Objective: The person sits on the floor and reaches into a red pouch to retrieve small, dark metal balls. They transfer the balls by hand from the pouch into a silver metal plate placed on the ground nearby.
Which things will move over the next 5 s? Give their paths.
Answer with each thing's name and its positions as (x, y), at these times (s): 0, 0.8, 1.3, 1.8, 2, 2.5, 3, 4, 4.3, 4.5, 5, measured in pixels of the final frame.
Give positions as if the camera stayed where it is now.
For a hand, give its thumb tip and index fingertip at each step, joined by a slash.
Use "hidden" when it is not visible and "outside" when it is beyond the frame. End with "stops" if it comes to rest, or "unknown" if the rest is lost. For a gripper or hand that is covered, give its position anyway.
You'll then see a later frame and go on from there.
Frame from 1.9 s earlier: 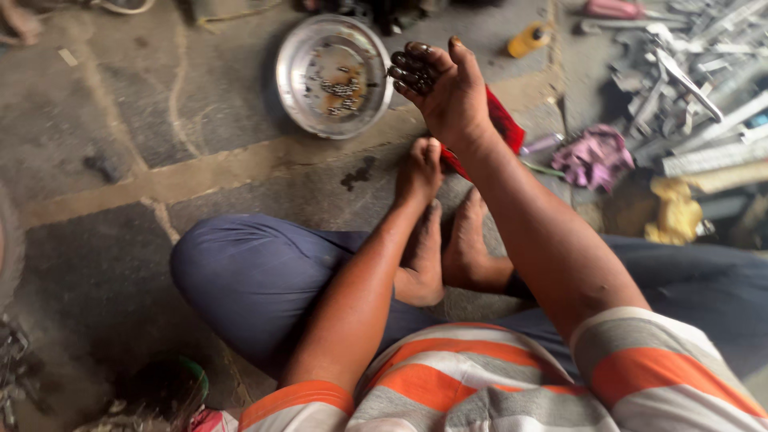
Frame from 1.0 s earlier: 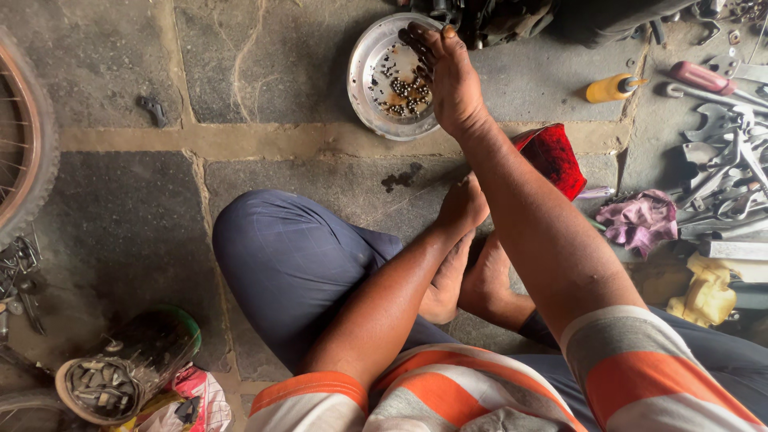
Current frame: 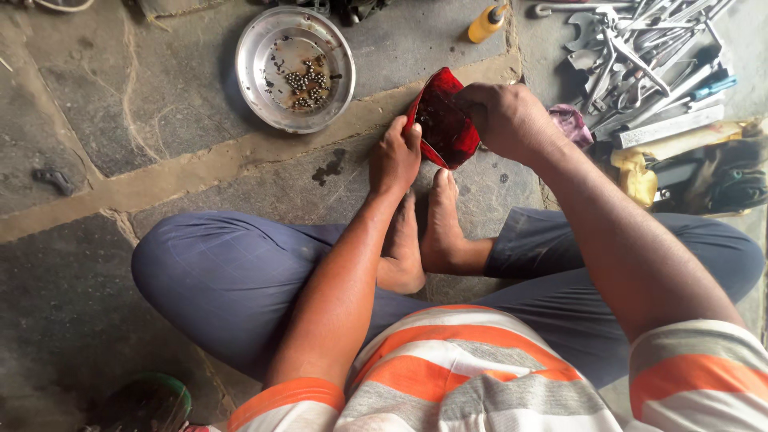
right hand: (473, 104)/(457, 99) (441, 136)/(449, 124) (431, 110)/(431, 113) (464, 100)/(453, 101) (461, 104)/(451, 100) (461, 109)/(456, 88) (461, 104)/(459, 85) (457, 97)/(459, 94) (464, 99)/(452, 87) (456, 106)/(450, 82) (462, 102)/(447, 82)

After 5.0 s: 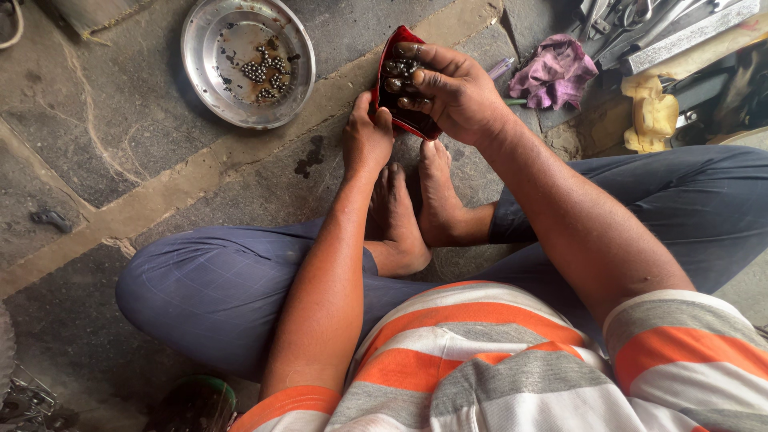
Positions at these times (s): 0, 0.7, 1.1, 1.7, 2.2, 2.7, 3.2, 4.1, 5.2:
small metal bearing ring: (407, 68) (415, 64) (413, 67) (411, 72) (410, 80) hidden hidden (410, 86) (420, 77)
left hand: (381, 109)/(382, 99) (384, 107)/(383, 98) (383, 107)/(382, 98) (383, 108)/(380, 96) (383, 109)/(380, 95) (383, 109)/(379, 94) (381, 111)/(380, 96) (381, 109)/(382, 100) (400, 84)/(394, 99)
right hand: (419, 73)/(401, 52) (428, 60)/(405, 46) (420, 60)/(411, 60) (428, 66)/(403, 50) (422, 68)/(408, 65) (416, 72)/(407, 68) (411, 77)/(401, 71) (427, 93)/(398, 57) (432, 77)/(415, 39)

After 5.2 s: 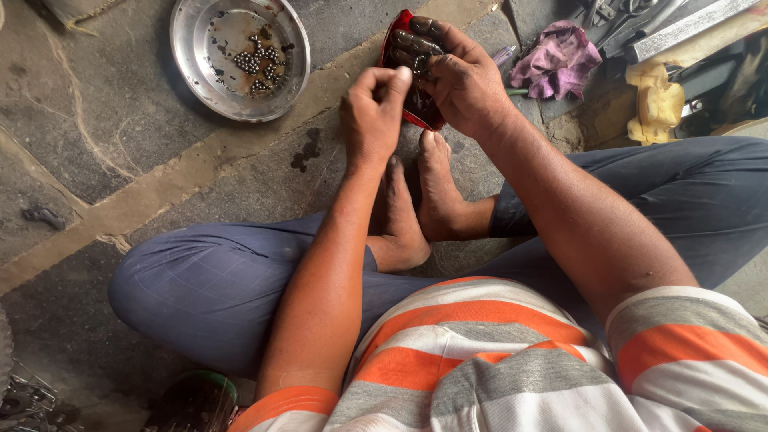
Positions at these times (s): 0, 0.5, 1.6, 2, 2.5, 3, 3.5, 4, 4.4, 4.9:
small metal bearing ring: (421, 65) (409, 68) (393, 73) (406, 61) (422, 44) (413, 54) (405, 66) (411, 73) (412, 70) (389, 60)
left hand: (401, 72)/(394, 88) (403, 74)/(403, 79) (390, 75)/(388, 83) (384, 65)/(389, 74) (379, 69)/(388, 73) (390, 64)/(390, 62) (398, 71)/(395, 73) (408, 81)/(401, 81) (409, 79)/(401, 78) (381, 69)/(382, 72)
right hand: (434, 65)/(416, 24) (442, 62)/(428, 25) (410, 85)/(406, 55) (412, 69)/(413, 44) (426, 54)/(417, 28) (420, 64)/(405, 37) (418, 73)/(404, 48) (419, 74)/(426, 62) (419, 70)/(420, 63) (435, 50)/(438, 53)

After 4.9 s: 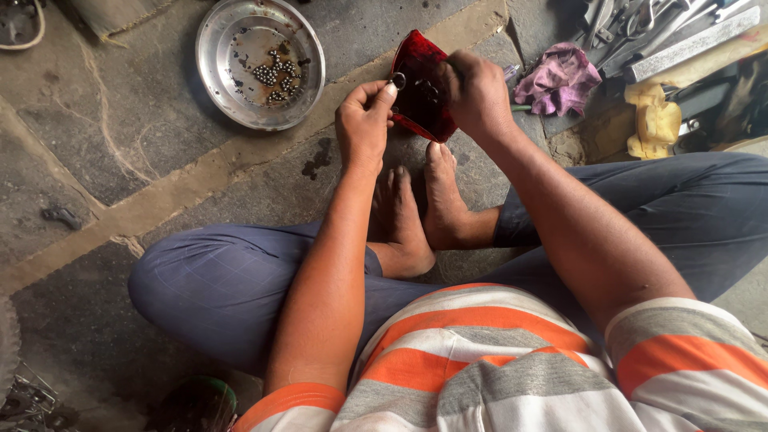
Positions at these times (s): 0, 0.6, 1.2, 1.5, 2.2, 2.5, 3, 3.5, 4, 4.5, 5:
red pouch: (422, 86) (422, 86) (410, 100) (425, 95) (436, 95) (435, 94) (436, 96) (438, 95) (434, 96) (424, 90) (424, 89)
small metal bearing ring: (398, 80) (357, 35) stops
left hand: (391, 88)/(392, 91) (344, 68)/(346, 74) (388, 118)/(378, 87) (401, 134)/(391, 93) (402, 136)/(400, 94) (403, 134)/(402, 91) (405, 134)/(402, 90) (401, 131)/(399, 90) (399, 123)/(393, 91) (396, 116)/(383, 93) (391, 116)/(384, 92)
right hand: (442, 71)/(444, 75) (427, 107)/(433, 97) (437, 97)/(434, 91) (424, 115)/(424, 101) (419, 131)/(420, 125) (420, 125)/(420, 118) (424, 134)/(428, 128) (426, 144)/(425, 134) (424, 126)/(418, 117) (440, 88)/(428, 83) (438, 90)/(429, 85)

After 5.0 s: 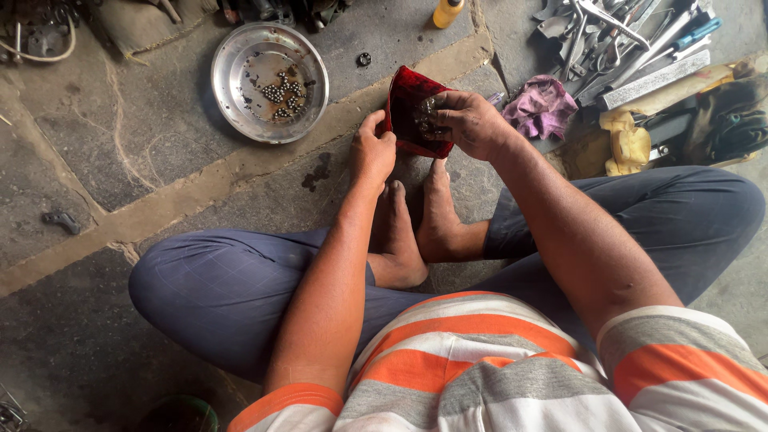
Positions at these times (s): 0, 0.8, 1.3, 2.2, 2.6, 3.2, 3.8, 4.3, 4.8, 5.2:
red pouch: (419, 112) (409, 118) (409, 118) (409, 118) (409, 118) (408, 112) (333, 135) (107, 317) outside outside
handful of small dark metal balls: (427, 116) (428, 112) (323, 89) (276, 96) stops
left hand: (388, 134)/(383, 111) (400, 172)/(401, 163) (396, 196)/(398, 195) (391, 182)/(389, 175) (381, 149)/(377, 141) (388, 133)/(366, 129) (295, 174)/(297, 173) (101, 367)/(106, 357) outside outside
right hand: (433, 111)/(424, 106) (418, 99)/(414, 109) (270, 81)/(297, 102) (410, 120)/(406, 108) (413, 134)/(408, 125) (427, 132)/(422, 119) (355, 95)/(349, 88) (284, 147)/(271, 135) (264, 197)/(252, 189) (263, 184)/(248, 181)

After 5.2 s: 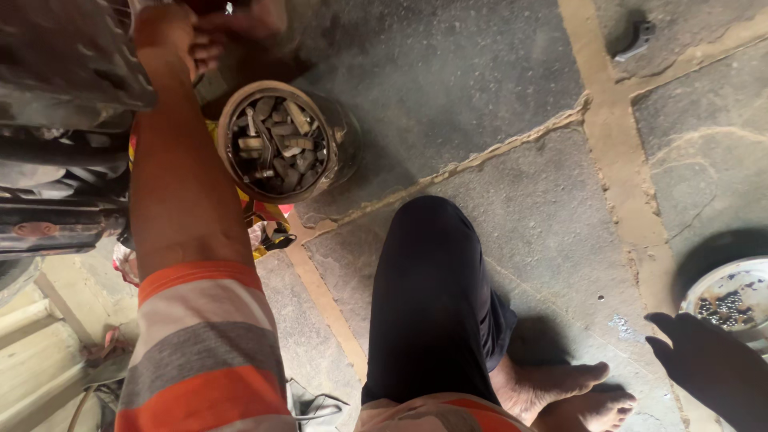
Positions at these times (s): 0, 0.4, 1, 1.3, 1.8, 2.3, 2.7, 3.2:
tall jar of metal parts with green base: (286, 144) (286, 144) (286, 144) (286, 144) (294, 91) (339, 105) (735, 166) hidden
right hand: (650, 344)/(649, 315) (651, 329)/(650, 303) (641, 319)/(643, 296) (649, 317)/(654, 293) (669, 360)/(674, 337) outside/(693, 409) outside outside

